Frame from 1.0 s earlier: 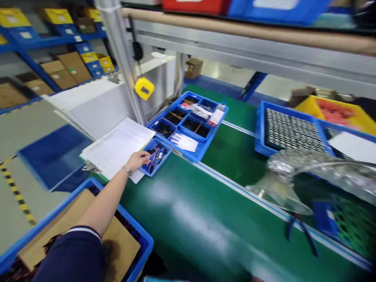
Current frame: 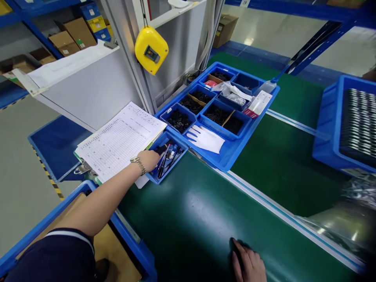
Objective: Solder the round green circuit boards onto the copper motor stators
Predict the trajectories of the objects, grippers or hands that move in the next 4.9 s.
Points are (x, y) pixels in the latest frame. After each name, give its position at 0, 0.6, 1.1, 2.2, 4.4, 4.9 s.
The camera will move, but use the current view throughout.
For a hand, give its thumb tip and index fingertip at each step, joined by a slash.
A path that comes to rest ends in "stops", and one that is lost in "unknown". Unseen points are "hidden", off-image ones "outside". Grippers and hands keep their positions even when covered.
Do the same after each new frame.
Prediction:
left hand: (162, 164)/(158, 166) (169, 160)/(165, 162) (173, 157)/(173, 158) (170, 165)/(174, 166) outside outside

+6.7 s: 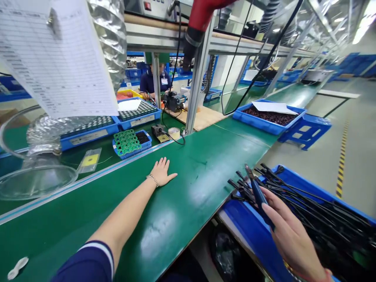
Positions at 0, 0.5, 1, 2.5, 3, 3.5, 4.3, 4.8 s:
blue-handled cutting pliers: (258, 194) (281, 198) (246, 191) (174, 187) stops
soldering iron stand with sponge: (160, 133) (160, 133) (160, 133) (165, 147) (165, 149) (160, 149) stops
roll of yellowish tape: (174, 134) (174, 134) (174, 134) (174, 134) (174, 134) (173, 134) (160, 140) (154, 156)
left hand: (176, 171)/(169, 158) (227, 198)/(226, 187) (236, 276)/(217, 266) (168, 227)/(174, 224) (167, 229)/(173, 227) (167, 228)/(174, 227) (167, 225)/(174, 224) (167, 229)/(173, 224)
right hand: (262, 202)/(257, 188) (288, 207)/(282, 191) (246, 204)/(242, 188) (168, 158)/(175, 153) (169, 161)/(177, 155) (173, 133)/(174, 133) (160, 141)/(162, 141) (145, 154)/(147, 150)

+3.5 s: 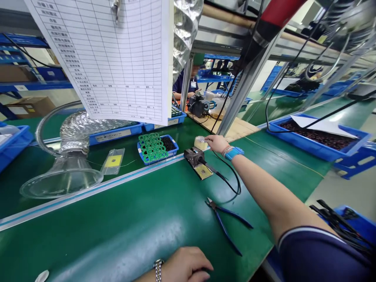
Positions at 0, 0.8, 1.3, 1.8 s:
roll of yellowish tape: (201, 143) (189, 149) (182, 167) (184, 165)
left hand: (211, 278)/(215, 274) (209, 273)/(215, 269) (208, 277)/(214, 270) (204, 277)/(207, 280)
right hand: (206, 144)/(205, 144) (193, 153)/(195, 153) (174, 165)/(176, 160) (163, 151)/(161, 152)

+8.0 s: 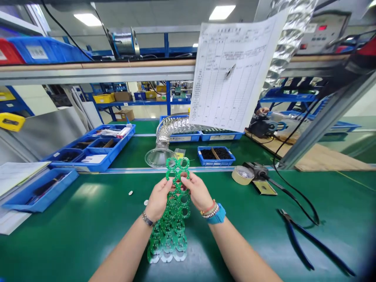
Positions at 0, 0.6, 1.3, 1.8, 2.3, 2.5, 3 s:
panels of round green circuit boards: (169, 219) (168, 228) stops
small strip of green circuit boards: (177, 171) (178, 172) (179, 174) (184, 192) (183, 194) (180, 196) (179, 201)
left hand: (175, 182)/(180, 181) (175, 181)/(178, 183) (180, 185)/(183, 178) (179, 198)/(184, 195) (182, 196)/(180, 200) (182, 195)/(179, 200) (182, 200)/(183, 188)
right hand: (182, 178)/(182, 177) (178, 180)/(177, 182) (181, 179)/(180, 170) (188, 184)/(189, 190) (183, 182)/(182, 190) (177, 188)/(181, 193) (176, 192)/(177, 198)

